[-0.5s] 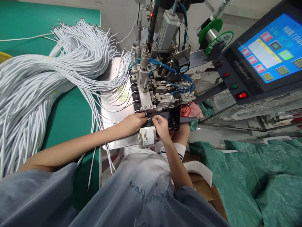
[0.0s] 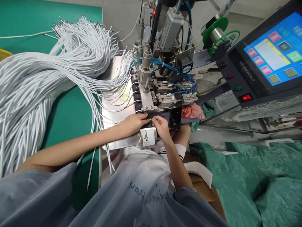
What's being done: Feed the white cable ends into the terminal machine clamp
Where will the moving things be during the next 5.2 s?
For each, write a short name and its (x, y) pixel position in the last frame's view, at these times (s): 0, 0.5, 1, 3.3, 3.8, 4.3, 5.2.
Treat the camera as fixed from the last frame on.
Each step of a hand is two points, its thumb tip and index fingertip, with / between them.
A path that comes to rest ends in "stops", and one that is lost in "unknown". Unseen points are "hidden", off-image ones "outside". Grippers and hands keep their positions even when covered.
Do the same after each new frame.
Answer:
white cable: (149, 120) (149, 120) (149, 120) (136, 114) (132, 104) stops
white cable: hidden hidden hidden (131, 145) (148, 124) (149, 119) (149, 123)
left hand: (143, 121)/(148, 122) (142, 122)/(149, 120) (143, 122)/(148, 120) (143, 114)/(149, 115) (149, 125)/(154, 124) (147, 120)/(151, 122) (145, 123)/(149, 126)
right hand: (153, 119)/(153, 121) (152, 118)/(152, 121) (152, 117)/(152, 119) (135, 141)/(134, 141) (150, 126)/(152, 124) (155, 118)/(153, 116) (153, 121)/(152, 128)

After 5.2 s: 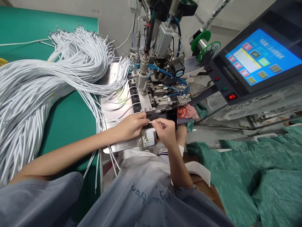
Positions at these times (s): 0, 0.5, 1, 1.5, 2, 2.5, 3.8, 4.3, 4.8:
white cable: (150, 122) (148, 122) (148, 122) (149, 121) (148, 121) (146, 121) (131, 107) stops
white cable: (116, 163) (116, 163) (116, 163) (116, 163) (116, 163) (116, 163) (150, 125) (151, 122) (149, 123)
left hand: (145, 123)/(149, 127) (143, 124)/(147, 123) (139, 125)/(148, 121) (140, 124)/(147, 121) (141, 124)/(146, 121) (135, 124)/(136, 127) (150, 125)/(154, 123) (148, 123)/(152, 126) (146, 124)/(147, 127)
right hand: (152, 121)/(152, 128) (152, 121)/(151, 125) (151, 120)/(151, 122) (150, 120)/(152, 123) (150, 119)/(151, 121) (150, 118)/(152, 123) (150, 127)/(151, 125) (153, 122)/(150, 122) (152, 122)/(150, 127)

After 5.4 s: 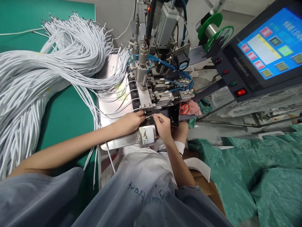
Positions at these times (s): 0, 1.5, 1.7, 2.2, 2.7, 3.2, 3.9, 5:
white cable: (148, 117) (144, 119) (145, 119) (130, 110) (129, 103) stops
white cable: (111, 161) (111, 161) (111, 161) (106, 160) (150, 133) (151, 126) (152, 124) (151, 123)
left hand: (141, 120)/(143, 121) (133, 122)/(133, 124) (133, 122)/(133, 125) (130, 113)/(132, 111) (154, 133)/(152, 135) (150, 125)/(153, 129) (147, 125)/(153, 128) (148, 124)/(150, 126)
right hand: (154, 116)/(150, 118) (149, 114)/(151, 119) (151, 112)/(154, 118) (107, 169)/(111, 170) (149, 136)/(149, 132) (152, 124)/(150, 124) (154, 123)/(151, 124) (154, 119)/(152, 125)

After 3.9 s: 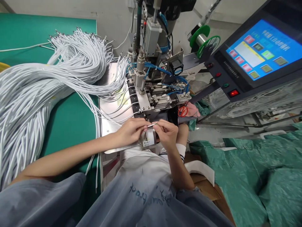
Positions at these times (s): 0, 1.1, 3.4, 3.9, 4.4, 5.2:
white cable: (151, 125) (150, 125) hidden hidden hidden (130, 107)
white cable: (97, 176) (97, 176) hidden hidden (130, 151) (151, 126)
right hand: (153, 125)/(150, 126) (153, 122)/(151, 128) (117, 165)/(126, 168) unknown

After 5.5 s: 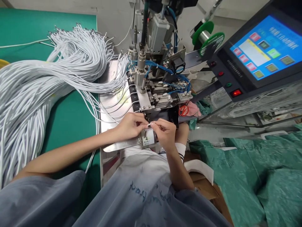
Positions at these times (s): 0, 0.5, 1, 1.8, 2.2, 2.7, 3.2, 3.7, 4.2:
white cable: (149, 125) (149, 125) (148, 120) (148, 120) (148, 119) (146, 120) (132, 111) (133, 114) (130, 105)
white cable: (89, 165) (89, 165) (89, 165) (89, 165) (89, 165) (89, 165) (90, 158) (124, 148) (145, 150)
white cable: hidden hidden hidden hidden hidden hidden (84, 158) (112, 154) (125, 154)
left hand: (147, 125)/(148, 128) (147, 125)/(147, 128) (143, 121)/(144, 123) (140, 122)/(147, 119) (139, 122)/(147, 119) (133, 124)/(134, 126) (128, 114)/(132, 113) (141, 123)/(139, 126) (153, 136)/(158, 134)
right hand: (151, 123)/(149, 127) (152, 121)/(152, 130) (152, 118)/(151, 120) (151, 118)/(150, 119) (150, 117)/(150, 120) (152, 115)/(154, 121) (90, 163)/(88, 150) (123, 149)/(117, 147) (141, 146)/(139, 149)

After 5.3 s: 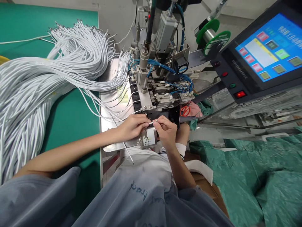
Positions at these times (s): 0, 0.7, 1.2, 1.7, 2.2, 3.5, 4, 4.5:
white cable: (151, 123) (150, 124) (150, 119) (149, 119) (149, 119) (145, 120) (137, 112) (129, 106)
white cable: (129, 155) (129, 155) (129, 155) (129, 155) (129, 155) (129, 155) (113, 159) (149, 126)
left hand: (147, 123)/(151, 127) (143, 124)/(148, 125) (146, 123)/(147, 124) (140, 123)/(147, 120) (140, 122)/(148, 119) (134, 123)/(134, 126) (133, 117)/(135, 116) (152, 126)/(154, 122)
right hand: (154, 122)/(152, 124) (153, 124)/(152, 130) (154, 119)/(153, 125) (152, 117)/(152, 120) (151, 118)/(152, 121) (156, 115)/(157, 121) (114, 163)/(111, 154) (152, 127)/(154, 124)

